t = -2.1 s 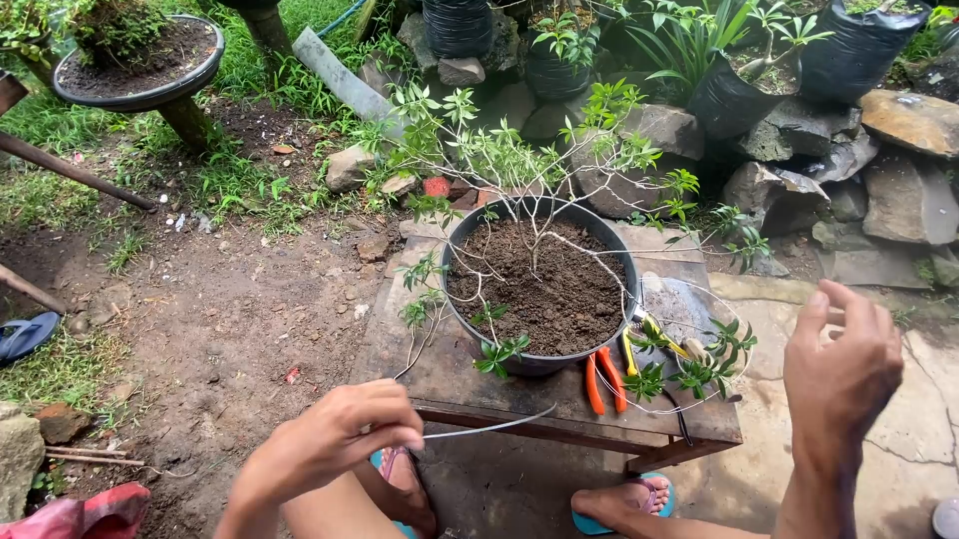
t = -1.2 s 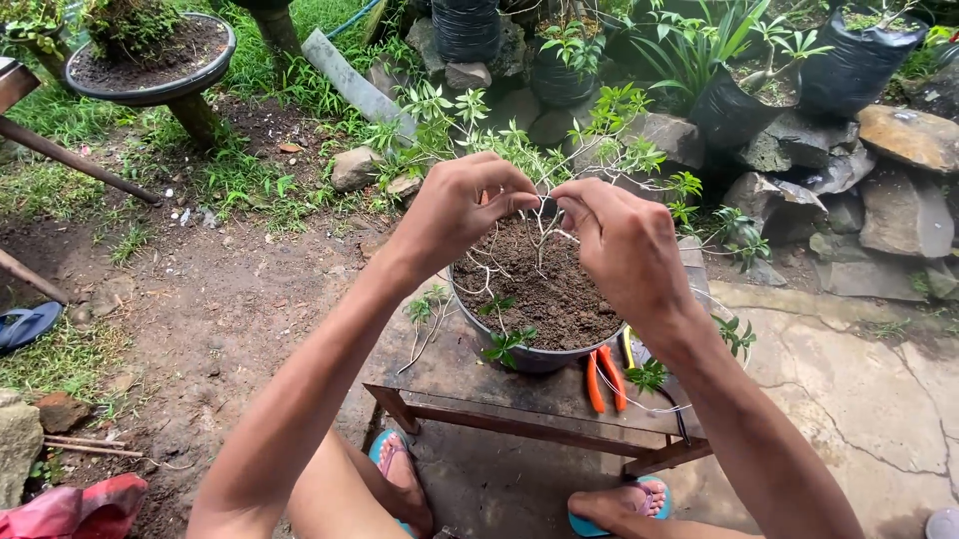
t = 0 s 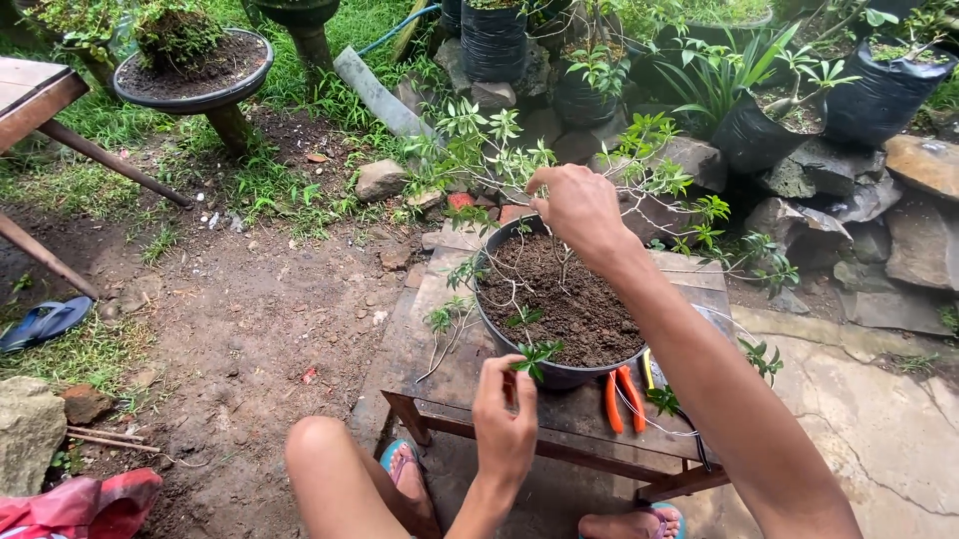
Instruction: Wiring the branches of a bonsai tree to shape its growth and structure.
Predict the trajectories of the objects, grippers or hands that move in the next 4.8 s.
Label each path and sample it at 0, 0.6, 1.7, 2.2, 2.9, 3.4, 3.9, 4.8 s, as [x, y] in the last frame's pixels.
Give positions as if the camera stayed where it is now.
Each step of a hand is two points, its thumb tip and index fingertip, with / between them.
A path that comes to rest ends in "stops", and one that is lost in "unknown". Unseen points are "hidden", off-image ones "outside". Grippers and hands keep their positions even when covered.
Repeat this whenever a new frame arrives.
piece of silver wire: [536, 202] [542, 209] [599, 247] [625, 274] [596, 272] [597, 274] [598, 265] [603, 236]
left hand: [526, 372]/[528, 363] [556, 255]/[532, 231] [567, 226]/[552, 202] [567, 225]/[552, 209] [568, 228]/[553, 216] [566, 228]/[559, 216] [569, 226]/[547, 190] [545, 213]/[529, 202]
right hand: [529, 205]/[529, 190] [532, 208]/[526, 200] [601, 189]/[587, 182] [627, 186]/[602, 171] [613, 226]/[604, 205] [592, 195]/[595, 186] [590, 195]/[595, 191] [600, 190]/[602, 202]

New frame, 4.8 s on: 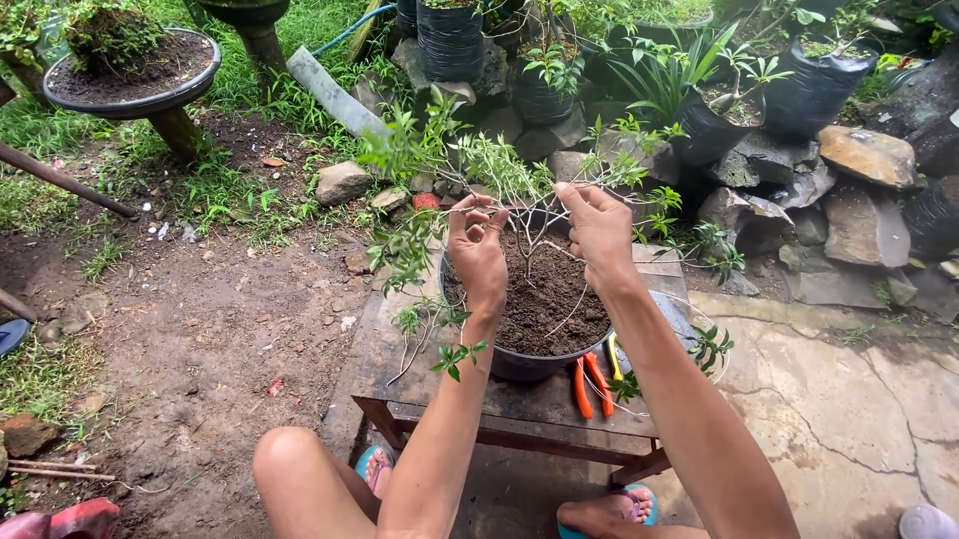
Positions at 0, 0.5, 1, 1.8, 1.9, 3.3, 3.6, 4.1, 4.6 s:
left hand: [507, 207]/[490, 197] [506, 211]/[489, 209] [501, 217]/[490, 212] [505, 219]/[490, 219] [506, 219]/[491, 220] [508, 220]/[493, 228] [508, 218]/[493, 220] [493, 209]/[474, 198] [497, 221]/[482, 218]
right hand: [558, 182]/[561, 194] [558, 192]/[560, 197] [558, 198]/[561, 201] [562, 211]/[563, 211] stops

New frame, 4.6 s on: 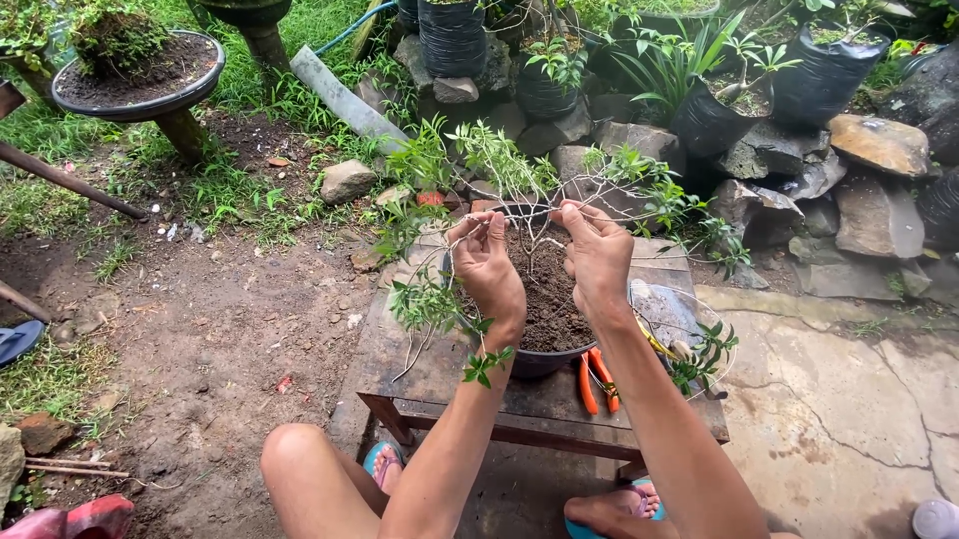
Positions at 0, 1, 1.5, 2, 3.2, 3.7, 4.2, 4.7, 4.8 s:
left hand: [497, 218]/[482, 215] [501, 226]/[491, 228] [499, 229]/[488, 232] [497, 228]/[485, 231] [495, 231]/[478, 227] [487, 238]/[473, 225] [430, 266]/[473, 229] [450, 271]/[490, 225] [449, 276]/[491, 228]

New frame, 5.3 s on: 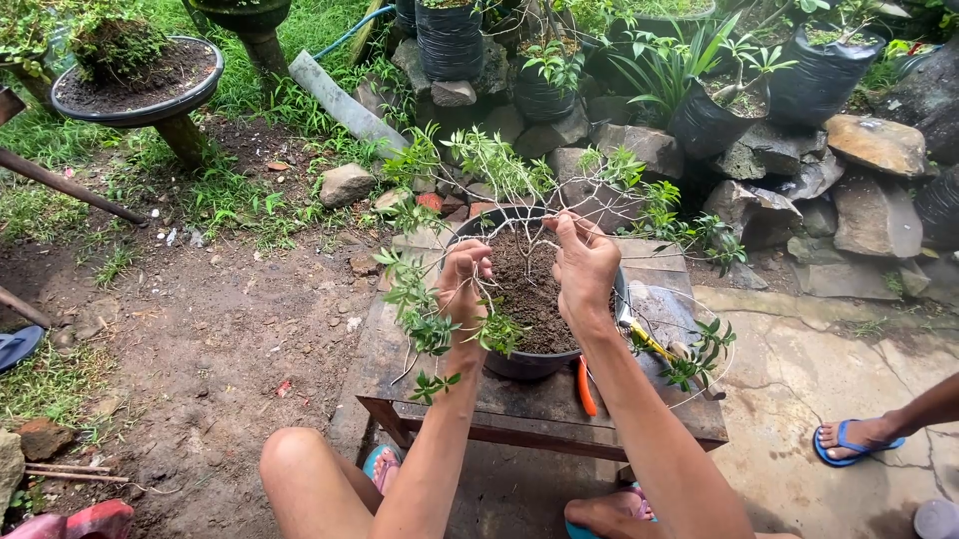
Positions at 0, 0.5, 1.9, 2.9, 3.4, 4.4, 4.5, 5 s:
left hand: [463, 256]/[487, 251] [480, 242]/[483, 222] [488, 225]/[483, 196] [524, 217]/[517, 211] [518, 217]/[515, 212] [521, 215]/[521, 213] [520, 214]/[520, 212] [519, 219]/[509, 201]
right hand: [563, 216]/[563, 214] [561, 217]/[561, 215] [557, 209]/[556, 206] [558, 211]/[558, 207] [553, 211]/[552, 219] [534, 212]/[549, 205] [531, 213]/[546, 209] [526, 218]/[540, 215]

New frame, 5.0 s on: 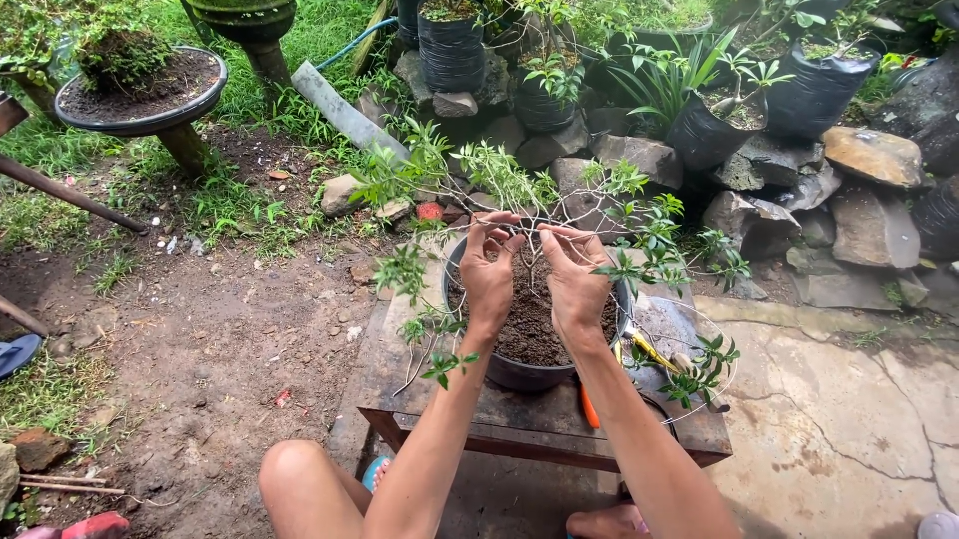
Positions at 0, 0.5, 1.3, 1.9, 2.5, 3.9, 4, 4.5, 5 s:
piece of silver wire: [536, 231] [535, 233] [545, 240] [557, 266] [569, 286] [560, 278] stops
right hand: [532, 231]/[547, 228] [536, 231]/[550, 228] [561, 226]/[539, 231] [562, 263]/[547, 240] [564, 255]/[550, 231] [555, 244]/[530, 229] stops

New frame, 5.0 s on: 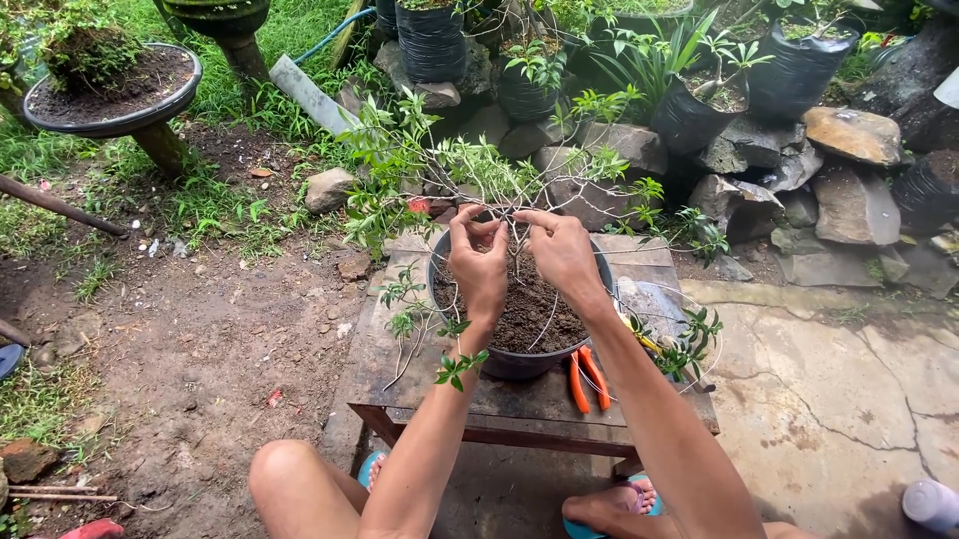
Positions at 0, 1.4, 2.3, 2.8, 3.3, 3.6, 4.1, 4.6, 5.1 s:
piece of silver wire: [542, 269] [539, 270] [539, 271] [539, 267] [546, 266] [547, 266] [525, 237] stops
left hand: [508, 225]/[483, 207] [510, 230]/[483, 224] [510, 234]/[487, 227] [507, 220]/[498, 213] [514, 217]/[506, 211] [514, 217]/[504, 213] [515, 216]/[489, 207] stops
right hand: [536, 232]/[513, 215] [532, 235]/[514, 212] [534, 234]/[514, 210] [534, 233]/[511, 214] [536, 229]/[508, 217] [539, 225]/[507, 215] [537, 225]/[525, 225] [526, 236]/[518, 236] [522, 238]/[514, 235]

